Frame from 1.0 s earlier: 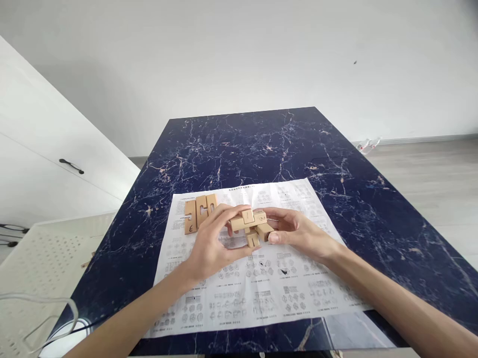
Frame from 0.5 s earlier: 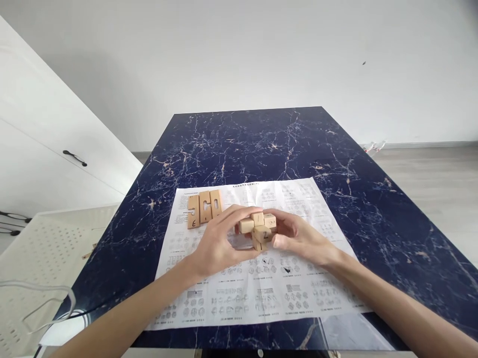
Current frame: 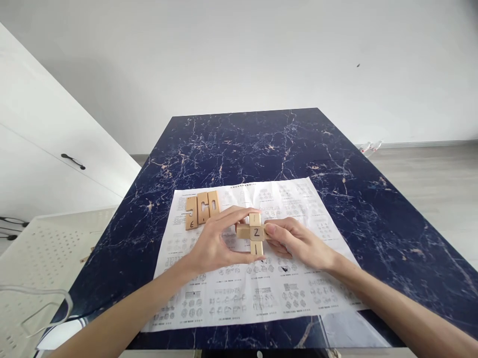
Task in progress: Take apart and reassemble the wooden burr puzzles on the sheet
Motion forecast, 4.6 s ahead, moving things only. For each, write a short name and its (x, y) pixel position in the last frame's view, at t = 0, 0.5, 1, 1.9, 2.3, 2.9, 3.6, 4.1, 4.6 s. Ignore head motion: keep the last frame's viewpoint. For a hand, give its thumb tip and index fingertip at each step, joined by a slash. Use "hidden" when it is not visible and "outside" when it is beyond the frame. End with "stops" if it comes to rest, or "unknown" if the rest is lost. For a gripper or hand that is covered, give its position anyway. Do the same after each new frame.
light wooden notched block marked 3: (254, 233) (274, 189) (294, 188) stops
light wooden notched block marked 1: (256, 237) (274, 189) (294, 188) stops
light wooden notched block marked 2: (256, 233) (274, 189) (294, 188) stops
flat notched wooden piece marked 3: (191, 213) (191, 213) (191, 213) hidden hidden hidden (219, 219) (213, 227) (212, 228)
flat slotted wooden piece marked 1: (202, 208) (202, 208) (202, 208) (205, 212) (201, 199) (219, 220) (227, 235) (223, 234) (223, 234)
flat slotted wooden piece marked 2: (214, 204) (214, 204) (214, 204) (214, 207) (209, 196) (231, 216) (241, 238) (249, 235) (254, 230)
left hand: (266, 261)/(263, 216) (253, 223)/(245, 193) (253, 227)/(257, 220) (227, 226)/(225, 191) (222, 207)/(210, 184) (241, 239)/(239, 201) (235, 220)/(218, 216) (227, 205)/(216, 210) (229, 211)/(213, 217)
right hand: (263, 225)/(282, 247) (276, 194)/(273, 210) (260, 229)/(257, 234) (264, 219)/(265, 223) (264, 219)/(264, 224) (263, 221)/(263, 225) (251, 246)/(240, 230) (254, 238)/(253, 234) (255, 232)/(259, 236)

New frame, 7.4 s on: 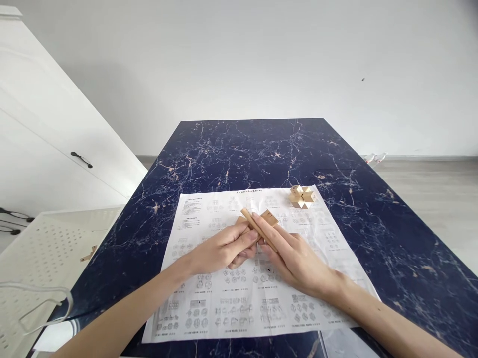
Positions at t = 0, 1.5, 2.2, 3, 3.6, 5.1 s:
flat notched wooden piece marked 3: (259, 222) (241, 197) (248, 223) (250, 240) (253, 245) (297, 196)
flat slotted wooden piece marked 1: hidden (247, 244) (291, 216) (268, 247) (254, 251) (300, 192)
flat slotted wooden piece marked 2: (255, 226) (239, 196) (254, 225) (248, 252) (259, 246) (297, 199)
left hand: (260, 232)/(259, 245) (236, 205)/(236, 220) (250, 218)/(243, 229) (253, 227)/(245, 244) (253, 224)/(245, 239) (258, 239)/(256, 205)
right hand: (265, 246)/(252, 213) (254, 249)/(245, 235) (295, 203)/(285, 216) (276, 220)/(274, 228) (262, 238)/(258, 241) (321, 197)/(320, 196)

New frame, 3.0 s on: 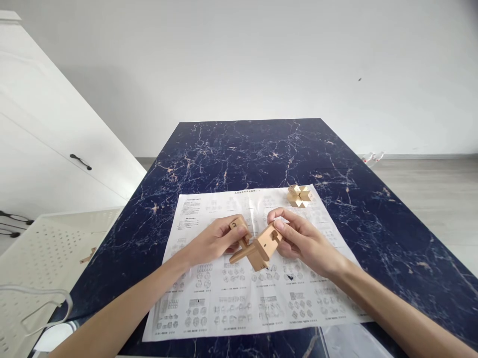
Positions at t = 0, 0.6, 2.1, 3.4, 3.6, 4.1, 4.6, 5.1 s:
flat notched wooden piece marked 3: (247, 240) (251, 244) (293, 196) (326, 214) stops
flat slotted wooden piece marked 1: (265, 246) (252, 250) (296, 191) (328, 216) stops
flat slotted wooden piece marked 2: (246, 252) (257, 245) (294, 198) (326, 213) stops
left hand: (250, 227)/(242, 244) (250, 224)/(243, 239) (256, 238)/(254, 205) (206, 193)/(207, 188) (193, 185)/(193, 181) (200, 189)/(200, 181) stops
right hand: (273, 220)/(271, 227) (259, 238)/(255, 240) (316, 196)/(315, 195) (300, 280)/(293, 279) stops

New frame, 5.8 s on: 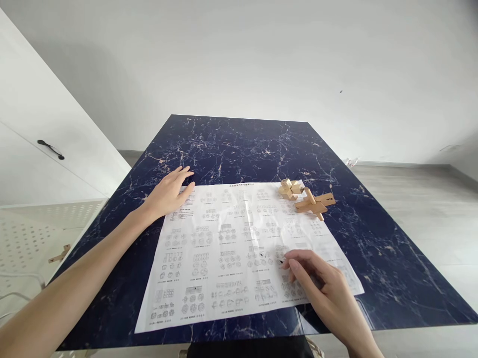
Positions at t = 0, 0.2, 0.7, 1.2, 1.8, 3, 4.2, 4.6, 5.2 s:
light wooden notched block marked 3: (292, 189) (292, 189) (292, 189) (292, 189) (292, 189) (286, 189) (230, 224) (232, 235) (234, 244)
light wooden notched block marked 1: (292, 189) (292, 189) (292, 189) (292, 189) (292, 189) (286, 189) (233, 225) (237, 238) (240, 247)
light wooden notched block marked 2: (292, 189) (292, 189) (292, 189) (292, 189) (292, 189) (286, 189) (238, 221) (244, 236) (247, 245)
right hand: (291, 261)/(285, 264) (292, 261)/(284, 264) (291, 261)/(285, 265) (291, 260)/(285, 264) (288, 264)/(282, 264) (268, 209)/(276, 191) (255, 240)/(257, 233) (246, 247)/(240, 237) (246, 255)/(249, 257)

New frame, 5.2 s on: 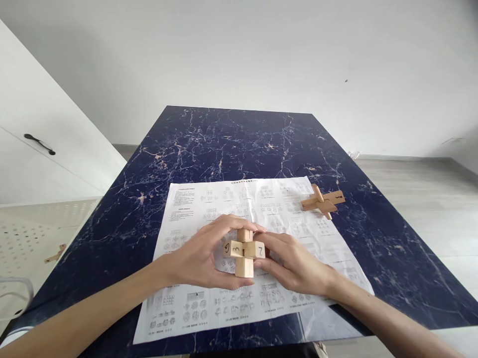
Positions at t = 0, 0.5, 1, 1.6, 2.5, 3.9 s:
light wooden notched block marked 3: (238, 249) (239, 256) (237, 242) (236, 246) (241, 278) (238, 238)
light wooden notched block marked 1: (245, 253) (244, 260) (244, 246) (243, 248) (258, 280) (254, 235)
light wooden notched block marked 2: (252, 250) (252, 258) (249, 249) (249, 251) (253, 266) (249, 241)
left hand: (252, 289)/(261, 233) (250, 294)/(262, 240) (252, 280)/(258, 224) (252, 277)/(251, 233) (251, 280)/(272, 256) (255, 287)/(252, 205)
right hand: (252, 260)/(254, 261) (249, 268)/(251, 270) (250, 252)/(248, 250) (249, 253)/(248, 253) (252, 263)/(278, 281) (255, 229)/(264, 254)

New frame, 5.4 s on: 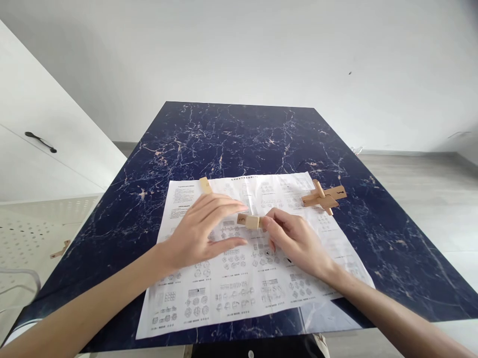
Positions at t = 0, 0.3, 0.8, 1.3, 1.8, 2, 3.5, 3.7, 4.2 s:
light wooden notched block marked 3: (243, 220) (251, 229) (251, 233) (240, 248) (241, 249) (231, 243) (200, 199) stops
light wooden notched block marked 1: (253, 223) (240, 233) (236, 227) (230, 223) (235, 221) (222, 211) (194, 188) stops
left hand: (249, 244)/(250, 212) (251, 245)/(253, 229) (247, 235)/(243, 230) (235, 205)/(225, 221) (243, 218)/(239, 231) (229, 203)/(228, 216) (196, 178)/(199, 176) (201, 183)/(204, 176) (197, 178)/(203, 168)
right hand: (261, 218)/(272, 238) (252, 231)/(263, 246) (251, 241)/(253, 243) (257, 249)/(247, 240) (252, 252)/(241, 238) (255, 246)/(246, 225) (270, 221)/(261, 215) (289, 202)/(285, 192) (306, 195)/(301, 180)

